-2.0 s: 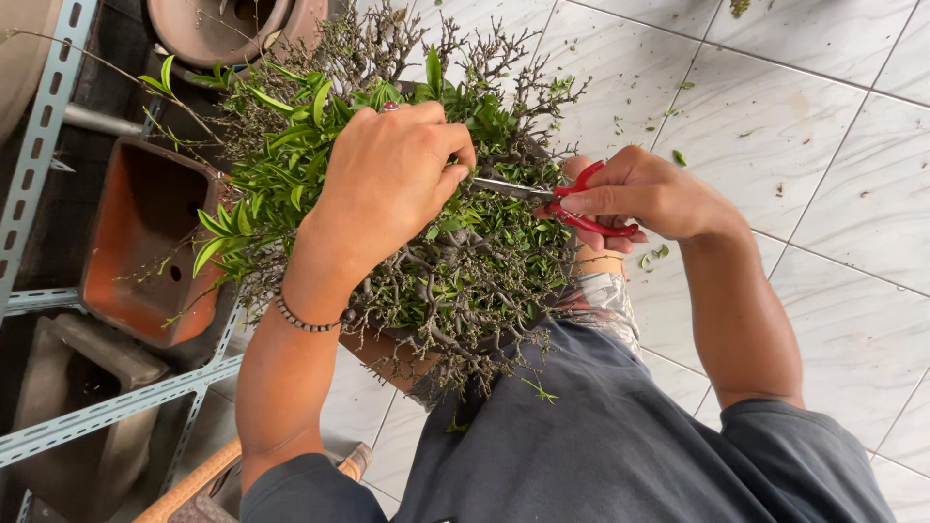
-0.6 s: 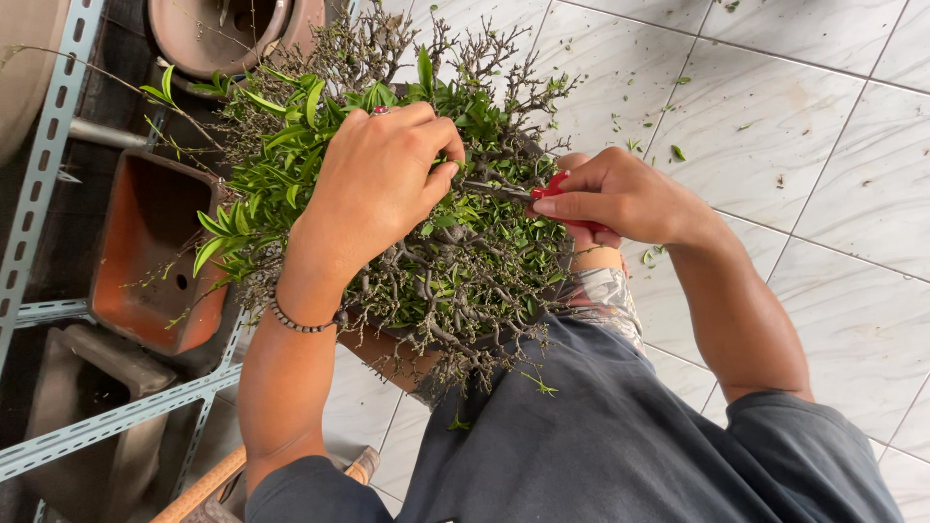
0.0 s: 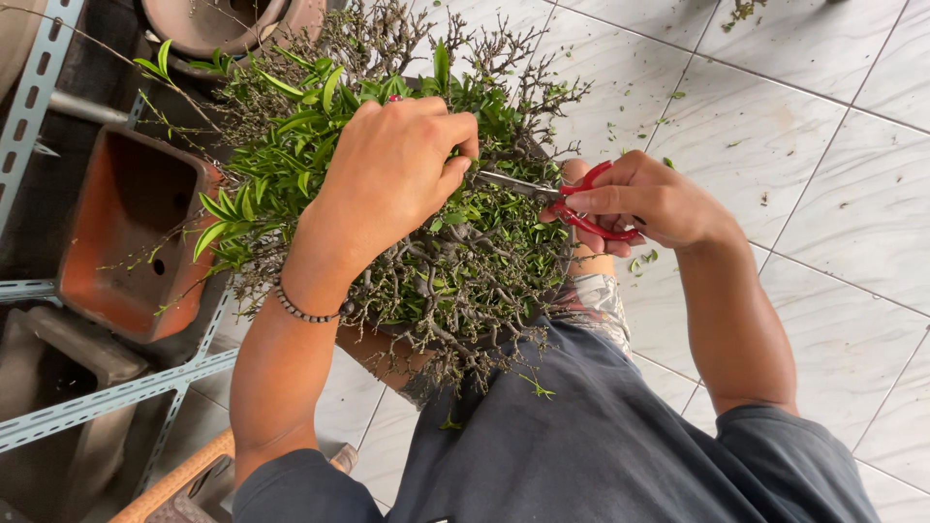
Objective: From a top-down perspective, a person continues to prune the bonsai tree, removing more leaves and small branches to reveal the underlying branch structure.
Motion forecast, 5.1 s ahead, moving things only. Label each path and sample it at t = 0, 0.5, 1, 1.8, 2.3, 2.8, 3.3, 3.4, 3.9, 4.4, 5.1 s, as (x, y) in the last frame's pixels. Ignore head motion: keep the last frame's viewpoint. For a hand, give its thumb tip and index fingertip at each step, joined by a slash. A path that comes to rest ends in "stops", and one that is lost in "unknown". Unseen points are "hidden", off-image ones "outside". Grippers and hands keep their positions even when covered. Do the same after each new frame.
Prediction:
red-handled pruning shears: (564, 199) (565, 198) (564, 197) (559, 193) (577, 250) (545, 267) (528, 250) (526, 249) (518, 235) stops
light green leaf sprig: hidden hidden hidden hidden hidden (390, 291) (408, 308) stops
left hand: (468, 160)/(462, 168) (469, 160)/(466, 168) (469, 162)/(467, 169) (464, 155)/(462, 168) (426, 137)/(391, 146) (229, 135)/(230, 187) (388, 261)/(408, 247) (391, 265)/(405, 264) (403, 264)/(413, 278) stops
right hand: (570, 212)/(579, 249) (574, 207)/(597, 249) (574, 207)/(593, 246) (566, 206)/(550, 228) (578, 281)/(574, 250) (567, 293)/(541, 244) (557, 267)/(527, 224) (553, 269)/(522, 224) (545, 255)/(519, 208) stops

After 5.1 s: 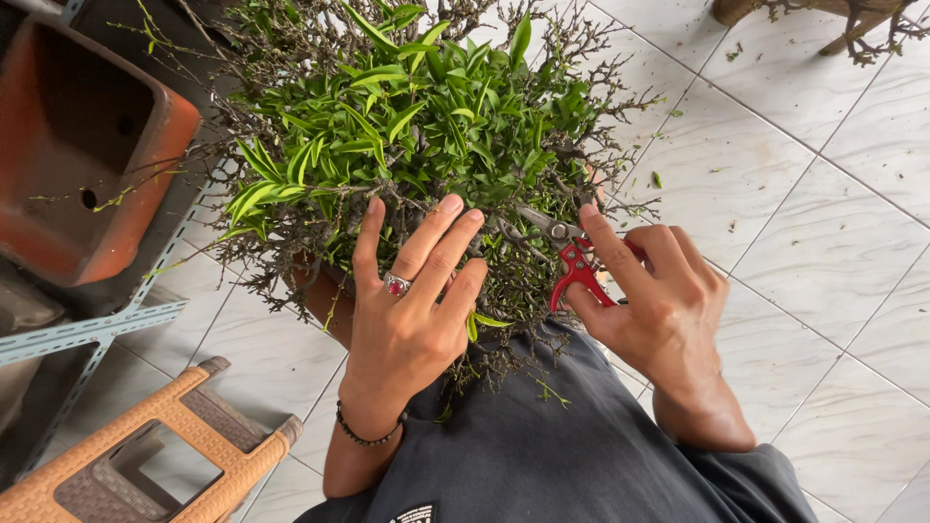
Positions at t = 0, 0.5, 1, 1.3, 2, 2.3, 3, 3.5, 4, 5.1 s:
red-handled pruning shears: (574, 244) (567, 240) (573, 242) (569, 240) (573, 234) (576, 227) (566, 232) (584, 227) (579, 222) (587, 216)
right hand: (594, 272)/(585, 222) (586, 268)/(579, 216) (594, 269)/(582, 219) (594, 262)/(576, 216) (597, 247)/(579, 203) (605, 236)/(581, 199) (594, 238)/(572, 208) (612, 248)/(592, 204) (608, 246)/(586, 201) (613, 248)/(588, 188)

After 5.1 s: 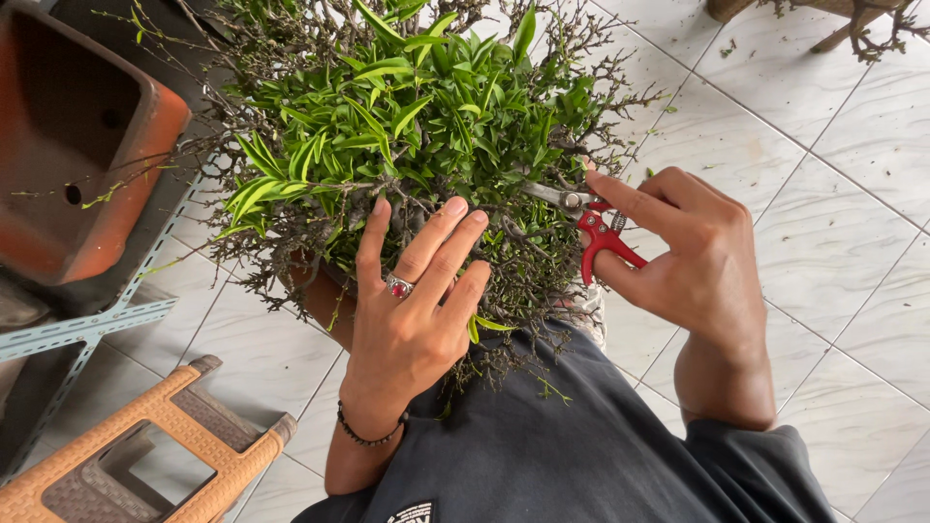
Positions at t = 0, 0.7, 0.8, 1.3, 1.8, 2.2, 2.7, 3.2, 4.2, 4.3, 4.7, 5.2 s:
red-handled pruning shears: (591, 214) (602, 206) (610, 214) (619, 230) (613, 218) (611, 219) (616, 215) (622, 227) (616, 225) stops
left hand: (479, 268)/(483, 281) (477, 269)/(483, 282) (477, 268)/(482, 282) (476, 269)/(485, 283) (464, 275)/(490, 283) stops
right hand: (617, 246)/(593, 185) (623, 231)/(608, 179) (632, 238)/(619, 188) (643, 260)/(630, 210) (634, 241)/(619, 189) (638, 242)/(620, 197) (634, 241)/(626, 188) (642, 253)/(631, 202) (631, 259)/(626, 201) stops

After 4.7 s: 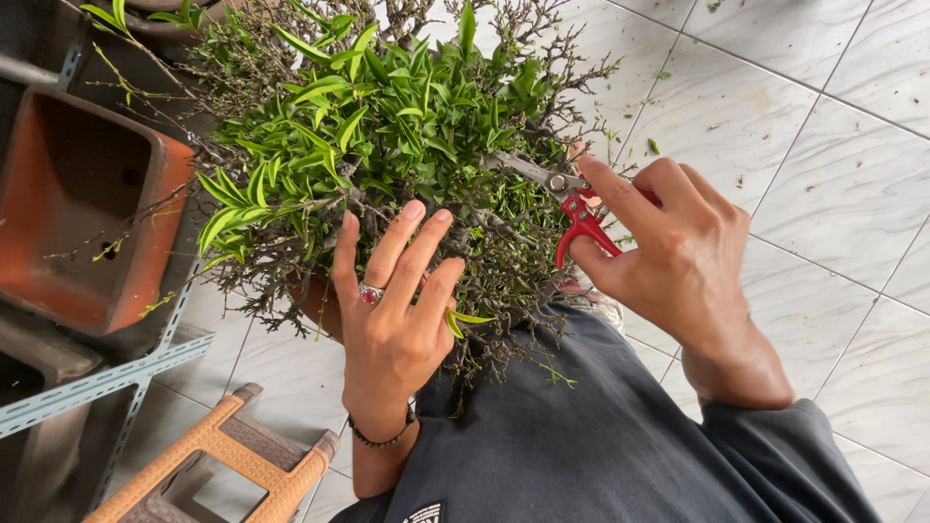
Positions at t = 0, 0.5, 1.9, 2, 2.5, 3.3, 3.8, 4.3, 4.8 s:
red-handled pruning shears: (575, 195) (576, 201) (573, 210) (580, 203) (590, 203) (574, 203) (576, 203) (582, 206) (586, 211)

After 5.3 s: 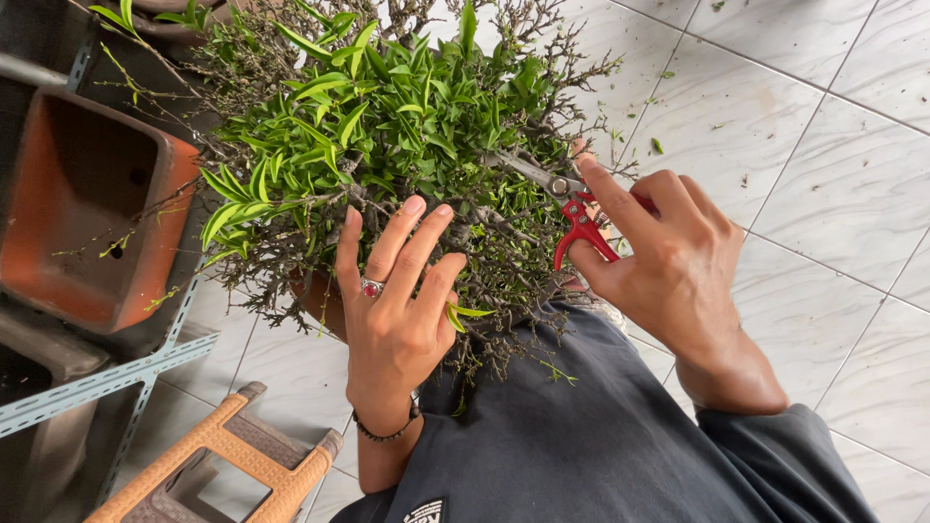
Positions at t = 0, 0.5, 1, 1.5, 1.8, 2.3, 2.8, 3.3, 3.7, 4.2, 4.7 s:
red-handled pruning shears: (575, 200) (575, 202) (579, 176) (572, 199) (570, 193) (566, 185) (564, 182) (570, 183) (567, 180) (572, 182) (564, 178)
right hand: (596, 236)/(584, 172) (599, 234)/(585, 173) (586, 216)/(596, 157) (586, 238)/(582, 171) (582, 230)/(579, 167) (582, 222)/(574, 166) (587, 217)/(570, 162) (588, 220)/(577, 161) (589, 219)/(574, 160) (593, 222)/(577, 161) (584, 216)/(571, 161)

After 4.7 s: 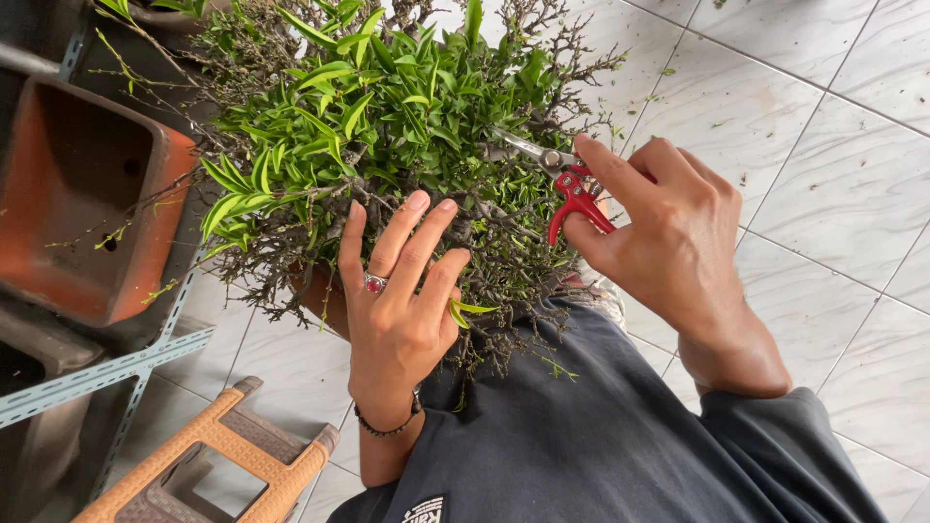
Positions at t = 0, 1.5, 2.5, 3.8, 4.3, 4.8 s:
right hand: (589, 211)/(578, 155) (584, 205)/(575, 147) (576, 207)/(568, 150) (572, 206)/(564, 156) (575, 210)/(572, 154) (567, 209)/(568, 154)

